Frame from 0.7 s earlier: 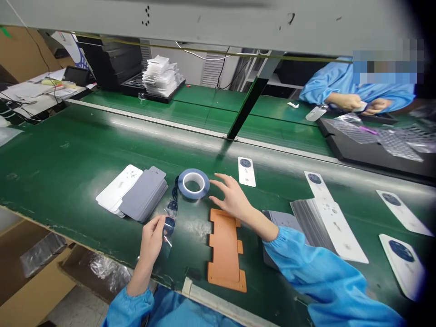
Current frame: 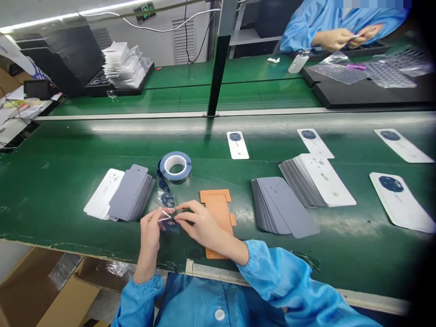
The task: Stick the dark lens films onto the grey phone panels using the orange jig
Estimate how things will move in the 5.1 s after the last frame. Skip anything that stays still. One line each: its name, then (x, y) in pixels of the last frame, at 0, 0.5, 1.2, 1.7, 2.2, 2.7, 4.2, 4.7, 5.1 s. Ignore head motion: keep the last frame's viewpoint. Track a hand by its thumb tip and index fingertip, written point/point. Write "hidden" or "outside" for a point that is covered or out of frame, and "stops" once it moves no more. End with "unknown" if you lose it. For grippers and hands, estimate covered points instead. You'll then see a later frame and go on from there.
phone back panel, white outside and grey inside: (290, 206) (290, 206) (290, 206) (290, 206) (290, 206) (290, 206) (221, 224) (221, 226) (211, 229)
clear backing sheet with dark lens films: (165, 193) (153, 186) stops
round dark lens film: (170, 218) (219, 203) (217, 201) (218, 201) (219, 201) (219, 203) hidden hidden hidden
left hand: (163, 206)/(170, 211) (198, 208)/(194, 205) (209, 204)/(204, 205) (208, 205)/(203, 206) (209, 205)/(204, 205) (207, 207)/(203, 206) (214, 227)/(202, 198) (215, 229)/(218, 207) (194, 213)/(195, 204)
right hand: (179, 219)/(175, 221) (223, 207)/(222, 202) (225, 205)/(222, 201) (223, 204)/(228, 201) (225, 201)/(228, 201) (236, 204)/(232, 207) (227, 206)/(218, 197) (229, 220)/(216, 205) (227, 244)/(216, 224)

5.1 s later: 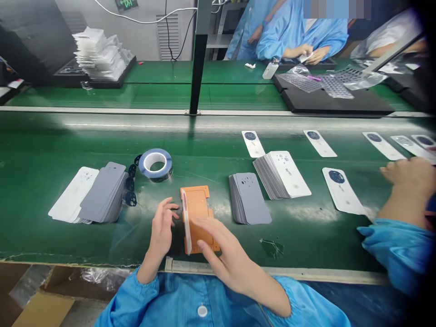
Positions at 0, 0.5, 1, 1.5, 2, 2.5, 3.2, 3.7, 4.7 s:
phone back panel, white outside and grey inside: (186, 223) (185, 197) (200, 142) (210, 139) stops
clear backing sheet with dark lens films: (130, 183) (130, 183) (130, 183) (146, 188) (147, 190) (134, 176) stops
round dark lens film: hidden (179, 182) (199, 132) (207, 132) stops
round dark lens film: hidden hidden (137, 207) (151, 201) (151, 208) (197, 206) (195, 200) stops
left hand: (173, 209)/(175, 200) (169, 205)/(163, 193) (137, 214)/(126, 207) (148, 204)/(156, 205) (142, 203)/(153, 208) (166, 204)/(162, 198) (188, 201)/(185, 201) (189, 202)/(185, 202) (184, 207)/(184, 205)
right hand: (203, 236)/(193, 218) (198, 202)/(195, 188) (207, 145)/(208, 141) (173, 184)/(169, 182) (159, 204)/(154, 206) (201, 205)/(197, 196) (203, 200)/(200, 192) (205, 198)/(207, 192) (243, 187)/(249, 171)

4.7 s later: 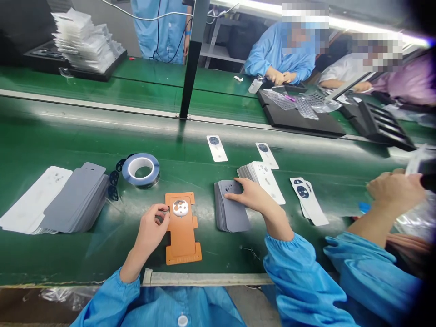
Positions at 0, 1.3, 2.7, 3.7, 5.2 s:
phone back panel, white outside and grey inside: (234, 205) (230, 207) (181, 228) (182, 227) (224, 151)
clear backing sheet with dark lens films: (114, 179) (114, 179) (114, 179) (114, 179) (126, 193)
left hand: (168, 214)/(168, 211) (165, 219)/(166, 216) (180, 230)/(175, 200) (177, 231)/(179, 206) (129, 211)/(130, 210)
right hand: (227, 194)/(233, 178) (241, 186)/(241, 184) (188, 210)/(182, 197) (185, 227)/(182, 210) (198, 160)/(197, 157)

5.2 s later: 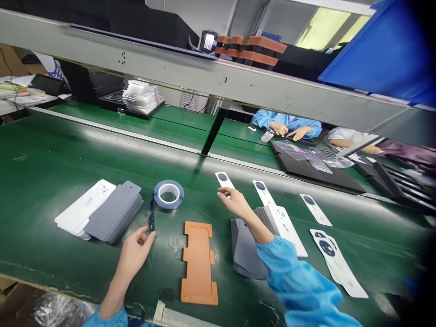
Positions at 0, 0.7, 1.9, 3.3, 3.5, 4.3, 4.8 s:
phone back panel, white outside and grey inside: (245, 245) (245, 245) (245, 245) (247, 244) (248, 240) (202, 259) (198, 259)
clear backing sheet with dark lens films: (151, 213) (154, 218) (151, 203) stops
round dark lens film: (151, 223) (160, 234) (200, 237) (199, 238) (199, 238) hidden hidden
left hand: (155, 231)/(151, 229) (154, 231)/(159, 234) (192, 235)/(188, 235) (184, 241)/(185, 239) (187, 246)/(186, 235) (196, 257)/(189, 224) (194, 261)/(191, 225)
right hand: (219, 194)/(217, 191) (169, 232)/(166, 233) (205, 236)/(204, 230) (249, 230)/(252, 215) (257, 224)/(257, 213) (213, 234)/(207, 227) (209, 235)/(198, 226)

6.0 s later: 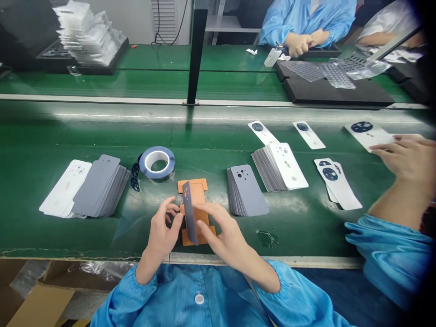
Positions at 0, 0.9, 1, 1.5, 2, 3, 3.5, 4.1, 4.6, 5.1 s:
phone back panel, white outside and grey inside: (190, 213) (159, 208) (168, 207) (206, 154) (213, 150) (238, 132) stops
clear backing sheet with dark lens films: (135, 174) (135, 174) (135, 174) (135, 174) (143, 183) (134, 170) (131, 158) stops
round dark lens film: hidden (161, 193) (170, 190) (205, 139) (212, 136) (235, 124) stops
round dark lens film: hidden hidden hidden hidden (143, 193) (161, 203) (193, 193) stops
left hand: (180, 212)/(175, 197) (166, 207)/(159, 199) (175, 208)/(170, 195) (150, 199)/(139, 188) (139, 198)/(145, 193) (135, 196)/(135, 190) (185, 195)/(183, 194) stops
right hand: (200, 219)/(194, 205) (184, 187)/(189, 180) (181, 193)/(184, 184) (210, 147)/(209, 147) unknown

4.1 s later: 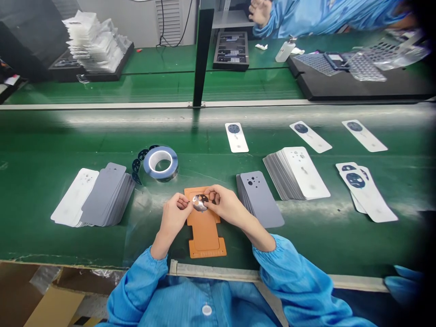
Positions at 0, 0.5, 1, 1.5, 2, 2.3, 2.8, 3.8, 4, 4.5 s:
phone back panel, white outside and grey inside: (262, 198) (262, 198) (262, 198) (262, 198) (262, 197) (253, 194) (203, 224) (203, 223) (183, 226) (199, 170)
round dark lens film: (200, 202) (200, 202) (201, 203) (200, 204) (200, 204) (200, 204) hidden hidden (181, 205) (195, 155)
left hand: (192, 203)/(189, 204) (191, 204)/(188, 206) (192, 205)/(188, 206) (187, 206)/(187, 208) (184, 215)/(184, 214) (185, 217)/(182, 204) (200, 225)/(184, 192) (186, 215)/(184, 202) (176, 209)/(173, 198) (154, 205)/(142, 195)
right hand: (206, 202)/(206, 196) (206, 198)/(212, 197) (209, 199)/(212, 200) (250, 189)/(252, 169) (265, 170)/(265, 163) (256, 172)/(254, 164) (204, 204)/(199, 197) (207, 228)/(202, 216) (205, 233)/(198, 222) (206, 173)/(206, 163)

